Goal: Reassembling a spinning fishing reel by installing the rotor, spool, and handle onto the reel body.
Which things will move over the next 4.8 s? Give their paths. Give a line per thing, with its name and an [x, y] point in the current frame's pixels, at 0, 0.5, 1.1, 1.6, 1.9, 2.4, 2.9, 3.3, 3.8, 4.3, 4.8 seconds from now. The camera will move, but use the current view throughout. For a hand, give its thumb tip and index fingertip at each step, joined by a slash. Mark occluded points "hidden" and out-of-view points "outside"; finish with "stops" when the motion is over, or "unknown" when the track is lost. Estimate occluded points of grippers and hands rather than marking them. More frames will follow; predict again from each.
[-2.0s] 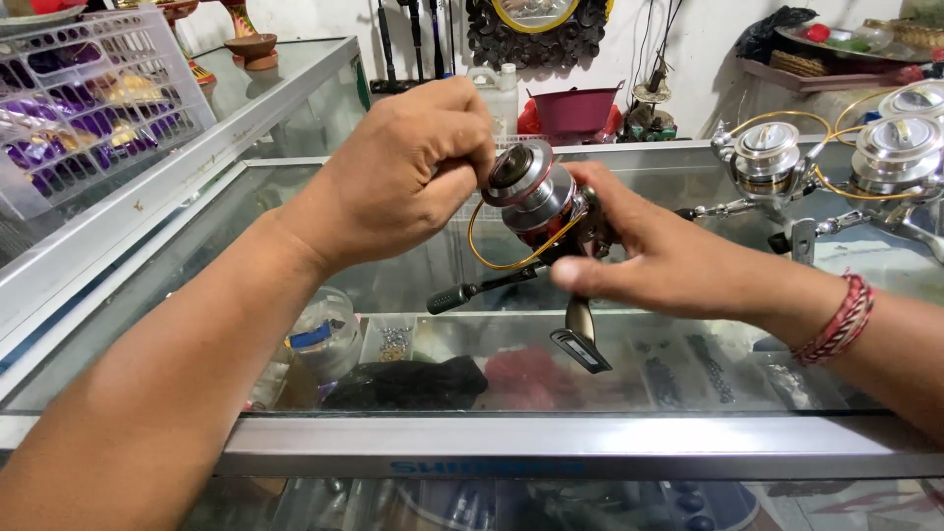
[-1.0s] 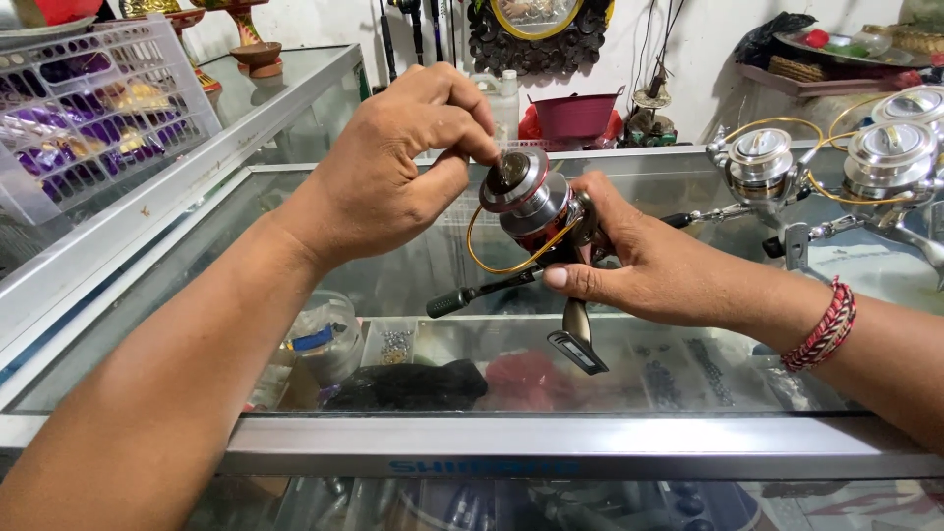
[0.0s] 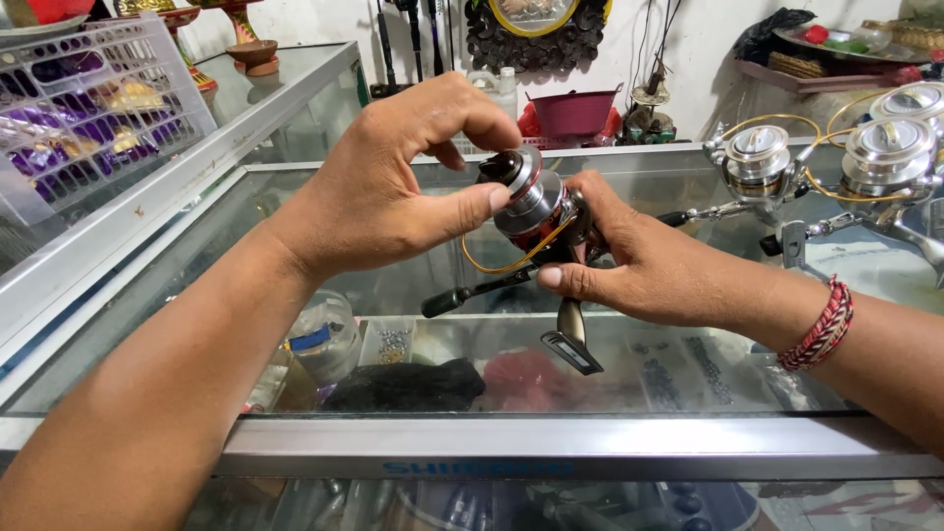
dark spinning reel body with gold bail: [563, 237] [567, 238] [577, 228] [594, 226] [579, 237] [586, 231] [618, 225] [631, 244] [612, 233] [609, 189] [606, 180]
silver and red spool: [524, 193] [523, 193] [519, 192] [526, 191] [545, 193] [548, 195] [558, 201] [567, 196] [456, 75] [498, 158] [566, 278]
dark round drag knob: [500, 167] [502, 166] [484, 143] [436, 237] [436, 264] [436, 271] [437, 277] stops
left hand: [500, 188]/[511, 160] [507, 186]/[512, 157] [482, 170]/[485, 133] [429, 254]/[440, 242] [431, 285]/[450, 280] [454, 290]/[476, 256] [544, 205]/[569, 122] [585, 221]/[598, 182] [463, 26]/[493, 32] [496, 85]/[522, 132] [589, 200]/[610, 245]
right hand: [543, 273]/[545, 227] [545, 273]/[546, 227] [547, 272]/[548, 221] [561, 271]/[555, 223] [581, 265]/[549, 247] [580, 268]/[541, 234] [587, 269]/[567, 252] [587, 274]/[573, 247] [584, 261]/[563, 215] [567, 226]/[610, 196] [562, 230]/[597, 182]

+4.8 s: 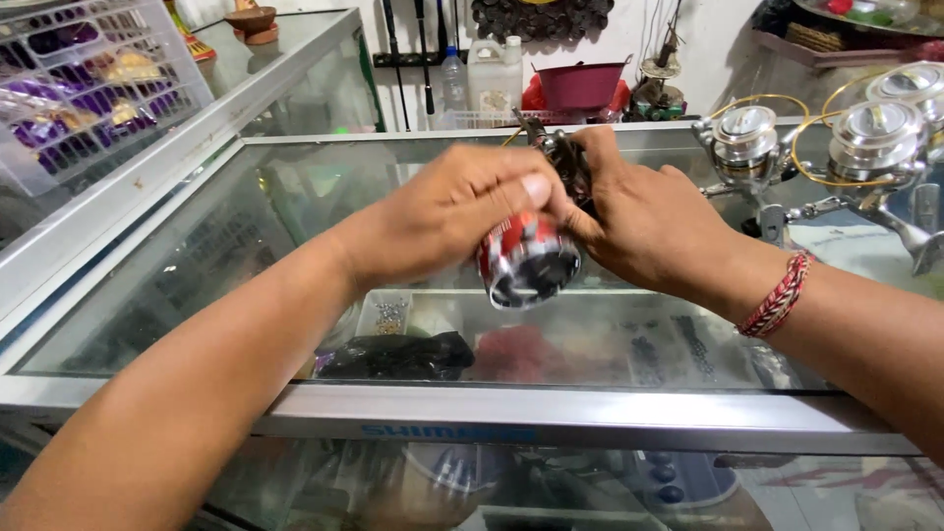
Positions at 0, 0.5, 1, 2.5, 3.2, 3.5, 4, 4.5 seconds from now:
silver and red spool: [527, 258] [515, 253] [525, 233] [575, 278] [574, 268] [570, 255] [563, 246] [560, 254]
crumpled white tissue: hidden hidden hidden [659, 233] [646, 219] [640, 213] [630, 203] [581, 242]
left hand: [546, 184]/[572, 227] [529, 186]/[500, 226] [523, 149]/[539, 205] [592, 318]/[594, 259] [590, 307]/[603, 224] [595, 308]/[595, 224] [595, 301]/[591, 213] [601, 305]/[598, 218]
right hand: [539, 210]/[578, 163] [543, 209]/[555, 143] [601, 263]/[602, 271] [624, 214]/[597, 231] [637, 184]/[613, 204] [643, 168]/[622, 200] [634, 212]/[596, 196] [605, 228]/[580, 238]

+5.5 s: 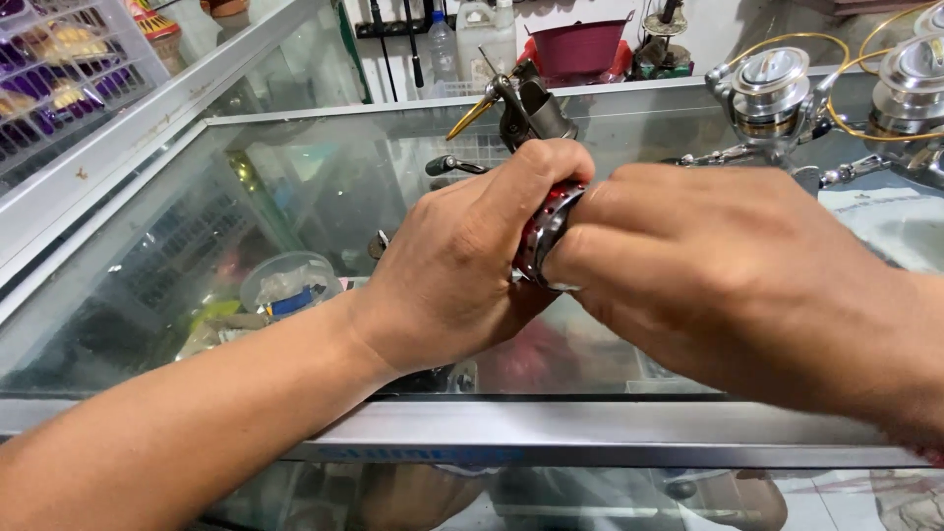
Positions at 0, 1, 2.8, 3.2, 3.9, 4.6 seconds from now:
dark spinning reel body with gold bail: [533, 118] hidden [545, 149] [544, 147] [539, 167] [542, 162]
silver and red spool: [546, 236] [535, 190] [315, 222] stops
left hand: [571, 254]/[579, 183] [567, 166]/[560, 110] [307, 119]/[325, 100] [393, 69]/[384, 21] [529, 157]/[526, 126] [533, 195]/[537, 109]
right hand: [592, 256]/[597, 273] [610, 149]/[589, 130] [580, 172]/[599, 174] [564, 170]/[630, 189] [562, 183]/[597, 196] [590, 190]/[587, 183]

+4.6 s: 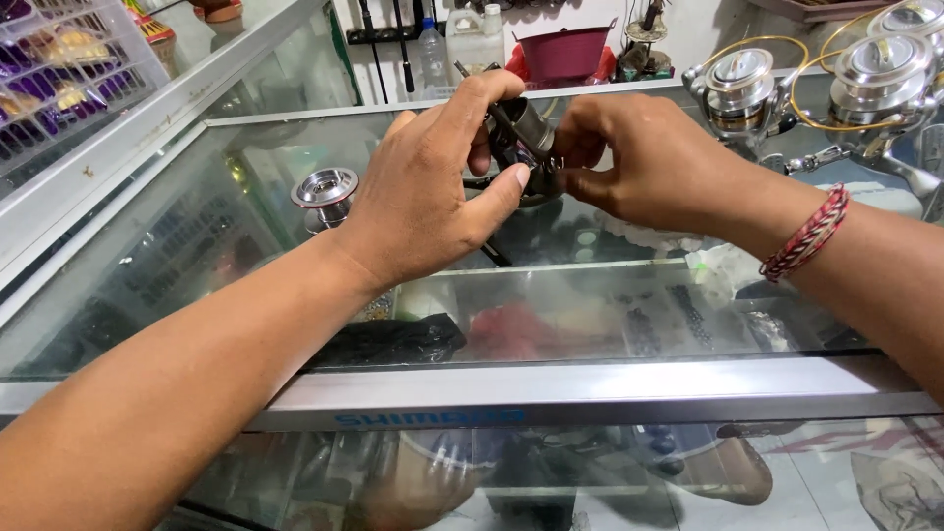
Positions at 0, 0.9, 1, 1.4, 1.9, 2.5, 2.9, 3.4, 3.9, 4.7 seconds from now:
right hand: [570, 175]/[568, 168] [601, 156]/[565, 84] [602, 159]/[565, 87] [609, 163]/[566, 87] [616, 153]/[571, 81] [613, 170]/[562, 107] [615, 159]/[568, 89] [622, 137]/[625, 86] [722, 105]/[693, 90] [555, 182]/[595, 175]

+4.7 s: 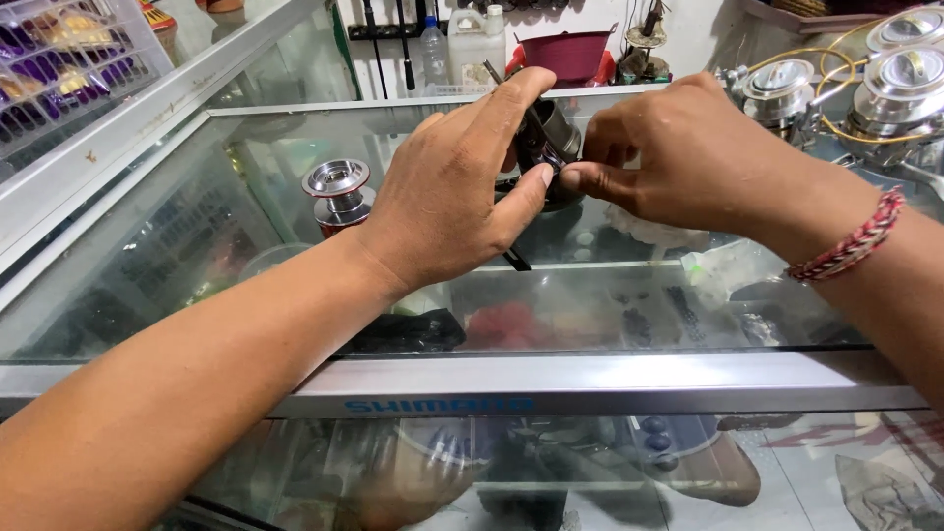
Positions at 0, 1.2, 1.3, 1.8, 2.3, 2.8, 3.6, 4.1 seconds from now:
dark spinning reel body with gold bail: [549, 150] [560, 159] [564, 165] [565, 176] [561, 180] [552, 176] stops
left hand: [541, 171]/[551, 83] [571, 199]/[564, 76] [577, 203]/[573, 89] [583, 211]/[580, 118] [538, 182]/[565, 111] [484, 92]/[521, 68] [509, 114]/[519, 99] [513, 122]/[521, 101]
right hand: [566, 179]/[605, 173] [635, 160]/[583, 96] [634, 160]/[585, 93] [643, 164]/[579, 93] [585, 206]/[607, 208] [584, 204]/[604, 203] [590, 210]/[608, 201] [582, 209]/[601, 204]

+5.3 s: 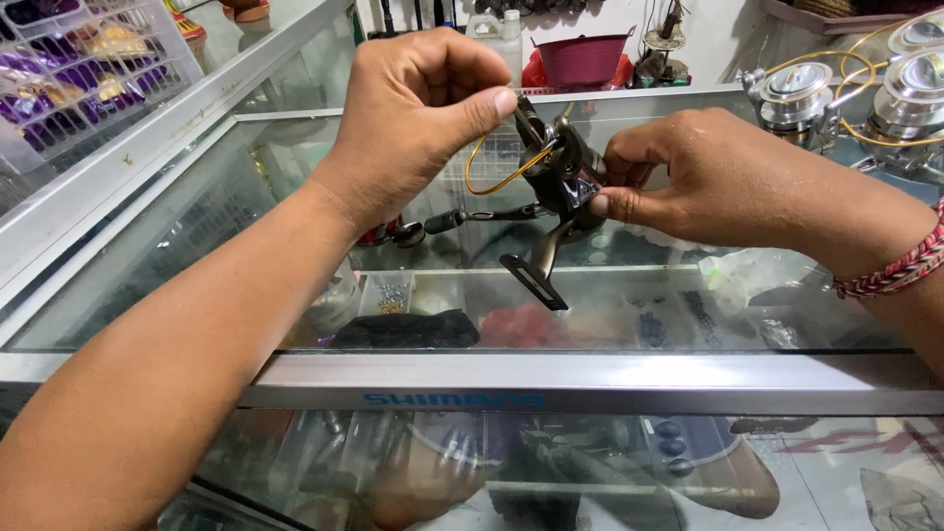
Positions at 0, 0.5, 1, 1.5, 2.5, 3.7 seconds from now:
dark spinning reel body with gold bail: [565, 180] [566, 175] [570, 179] [568, 172] [584, 187] [590, 188]
left hand: [519, 99]/[508, 90] [458, 184]/[448, 194] [408, 273]/[402, 272] [402, 267]/[405, 258] [583, 185]/[573, 90] [577, 214]/[596, 132]
right hand: [594, 208]/[624, 207] [595, 206]/[636, 209] [604, 209]/[626, 207] [604, 211]/[625, 203] [608, 223]/[643, 221] [622, 223]/[603, 148]

